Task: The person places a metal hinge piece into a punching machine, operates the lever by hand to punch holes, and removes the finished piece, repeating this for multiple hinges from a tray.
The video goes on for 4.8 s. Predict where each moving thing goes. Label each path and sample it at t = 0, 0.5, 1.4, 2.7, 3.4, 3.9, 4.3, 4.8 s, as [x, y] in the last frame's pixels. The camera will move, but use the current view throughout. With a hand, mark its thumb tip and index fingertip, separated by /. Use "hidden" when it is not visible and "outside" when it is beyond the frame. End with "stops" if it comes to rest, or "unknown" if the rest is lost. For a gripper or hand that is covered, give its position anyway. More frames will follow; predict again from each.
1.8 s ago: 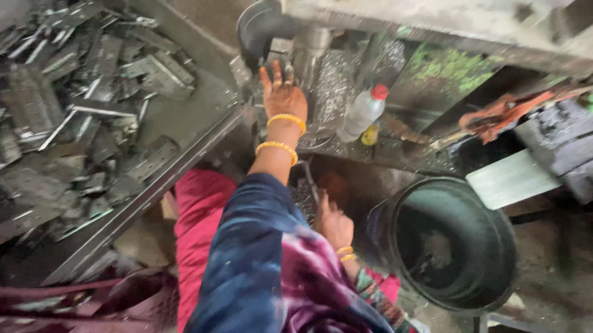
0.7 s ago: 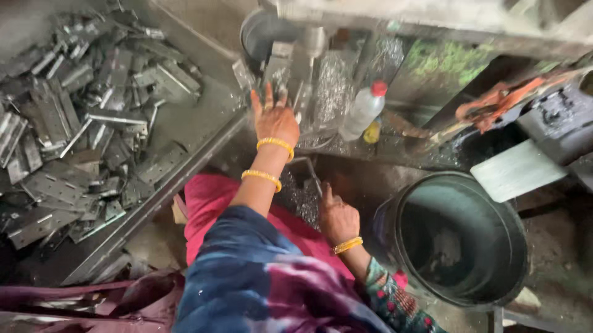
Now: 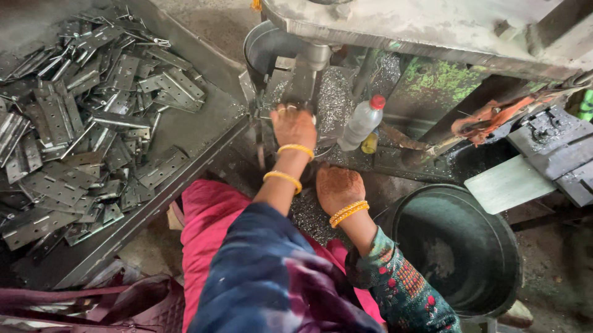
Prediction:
bent metal machine lever: [314, 171] [315, 174] [316, 176] [278, 160] stops
steel hinge piece: [183, 88] [183, 88] [183, 88] [153, 94] [177, 130] [163, 139] [151, 147] [181, 141]
left hand: [308, 119]/[304, 118] [295, 122]/[286, 116] [294, 113]/[288, 100] [175, 119]/[174, 113] [183, 140]/[163, 127] unknown
right hand: [322, 176]/[326, 175] [323, 185]/[325, 179] [327, 189]/[331, 183] [298, 156]/[306, 150] [294, 165]/[301, 159] [290, 171]/[293, 161] [288, 169]/[295, 163] [292, 166]/[300, 159]

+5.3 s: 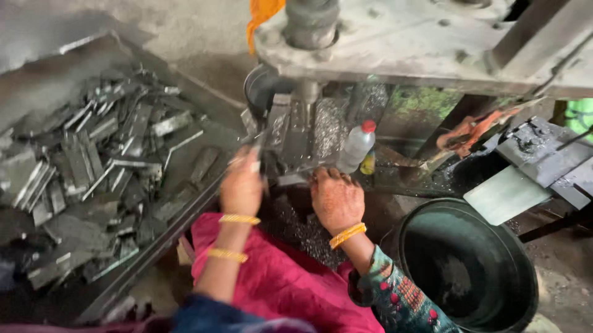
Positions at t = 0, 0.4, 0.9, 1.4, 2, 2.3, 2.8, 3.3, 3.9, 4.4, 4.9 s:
bent metal machine lever: [295, 179] [315, 178] [318, 198] [315, 198] [314, 192] [313, 197] [312, 192] [315, 195] hidden hidden hidden
steel hinge piece: [258, 148] [294, 140] [298, 118] [297, 115] [295, 112] [294, 108] [294, 105] [299, 105] [300, 136] [300, 127] [297, 128]
left hand: [255, 169]/[255, 151] [300, 161]/[298, 141] [295, 151]/[291, 134] [298, 145]/[292, 133] [295, 140]/[292, 131] [295, 137]/[293, 125] [294, 132]/[290, 123] [295, 131]/[294, 119] [309, 166]/[294, 155] [303, 144]/[301, 138] [303, 157]/[289, 141]
right hand: [312, 182]/[318, 177] [320, 191]/[329, 185] [333, 223]/[334, 204] [330, 219]/[331, 203] [328, 213]/[328, 196] [328, 221]/[327, 198] [328, 218]/[326, 195] [327, 220]/[328, 195] [326, 215]/[327, 199] [321, 205]/[323, 202] [324, 199]/[327, 189]

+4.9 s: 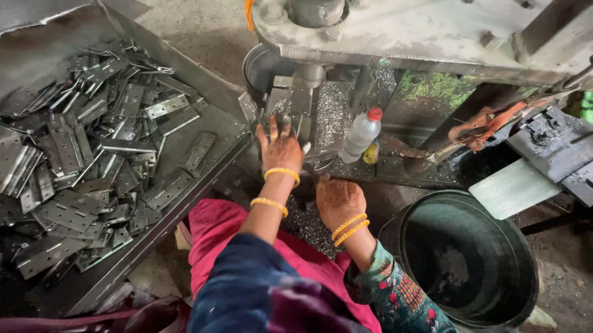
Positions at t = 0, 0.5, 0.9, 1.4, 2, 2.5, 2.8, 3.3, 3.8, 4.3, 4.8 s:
bent metal machine lever: hidden [317, 188] [316, 196] [315, 190] [314, 197] [315, 200] [315, 186] [315, 185] [316, 191] [316, 207] [269, 176]
steel hinge piece: [299, 116] [302, 109] [300, 104] [300, 101] [296, 103] [295, 104] [298, 104] [297, 103] [302, 101] hidden hidden
steel hinge piece: [129, 146] [129, 146] [129, 146] [129, 146] [129, 146] [129, 146] [129, 146] [129, 146] [129, 146] [129, 146] [83, 156]
left hand: [305, 146]/[291, 129] [297, 139]/[293, 123] [294, 136]/[293, 121] [295, 126]/[290, 115] [292, 127]/[286, 118] [293, 124]/[288, 112] [294, 127]/[289, 112] [293, 128]/[287, 117] [297, 126]/[292, 120] [251, 149]/[249, 135] [117, 152]/[113, 140]
right hand: [326, 192]/[329, 181] [334, 212]/[333, 192] [329, 221]/[331, 203] [330, 218]/[331, 194] [329, 225]/[330, 200] [328, 225]/[329, 200] [329, 212]/[330, 192] [328, 210]/[329, 191] [330, 218]/[331, 196] [318, 223]/[323, 203] [305, 171]/[309, 163]

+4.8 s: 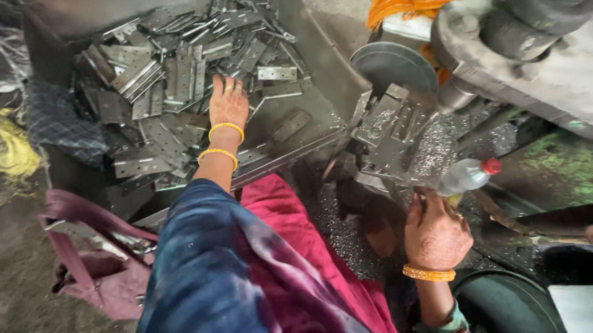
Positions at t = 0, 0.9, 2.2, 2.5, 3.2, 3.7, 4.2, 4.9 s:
bent metal machine lever: [375, 183] hidden [396, 225] [403, 213] [397, 216] [400, 213] [399, 210] hidden
steel hinge piece: [227, 95] [452, 195] [439, 134] [437, 129] [434, 131] [439, 123] [438, 120] [441, 166]
left hand: [240, 101]/[240, 88] [410, 193]/[415, 176] [406, 154]/[400, 144] [408, 148]/[405, 129] [399, 154]/[404, 139] [405, 147]/[404, 137] [411, 138]/[404, 131] [402, 192]/[400, 167]
right hand: [417, 195]/[424, 190] [409, 217]/[436, 192] [394, 247]/[409, 239] [405, 236]/[414, 227] [401, 242]/[410, 229] [405, 238]/[414, 224] [403, 232]/[411, 225] [402, 230]/[418, 219]

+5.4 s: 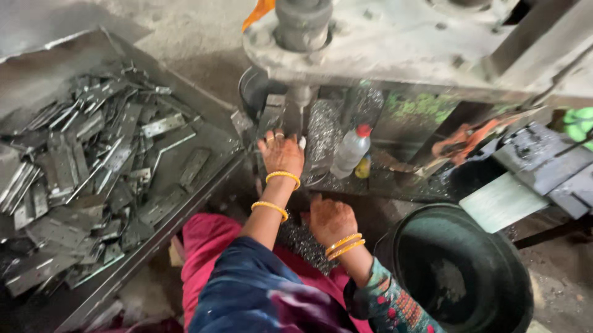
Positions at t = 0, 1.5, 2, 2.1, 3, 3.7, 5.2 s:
bent metal machine lever: hidden [308, 213] [307, 215] [310, 211] [274, 188] [274, 188] [306, 200]
steel hinge piece: [194, 167] [194, 167] [194, 167] [194, 167] [187, 167] [267, 135] [276, 128]
left hand: [293, 141]/[289, 138] [283, 150]/[279, 137] [281, 144]/[276, 131] [281, 144]/[278, 135] [194, 176]/[183, 174] [264, 147]/[262, 136] [281, 153]/[277, 144]
right hand: [304, 213]/[319, 203] [318, 232]/[321, 216] [316, 236]/[320, 215] [316, 234]/[323, 213] [297, 193]/[304, 177] [299, 188]/[307, 179] [319, 220]/[324, 211]

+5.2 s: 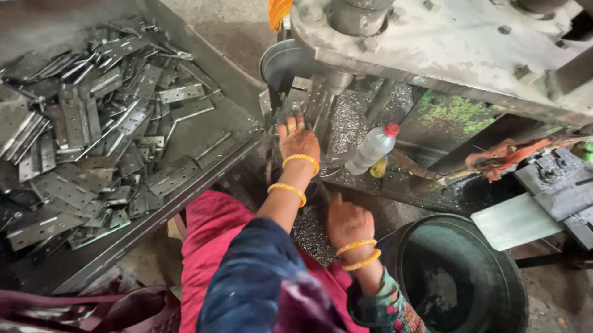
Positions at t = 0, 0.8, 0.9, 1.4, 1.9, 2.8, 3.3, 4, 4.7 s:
bent metal machine lever: [324, 191] [323, 206] [322, 196] [325, 198] [324, 201] [328, 188] [326, 188] [325, 205] [324, 192]
steel hinge piece: [310, 111] [315, 110] [316, 106] [319, 103] [322, 100] [326, 101] [318, 109] [319, 114] [318, 109]
left hand: [307, 138]/[304, 128] [309, 131]/[306, 125] [308, 133]/[304, 127] [313, 122]/[308, 116] [313, 125]/[308, 117] [327, 124]/[325, 116] [314, 137]/[305, 124] [311, 136]/[303, 126] [310, 127]/[305, 116]
right hand: [335, 213]/[340, 204] [328, 228]/[339, 208] [331, 223]/[339, 203] [331, 219]/[337, 202] [329, 224]/[336, 209] [337, 205]/[341, 189] [334, 208]/[339, 200] [330, 228]/[339, 211] [331, 217]/[338, 204]

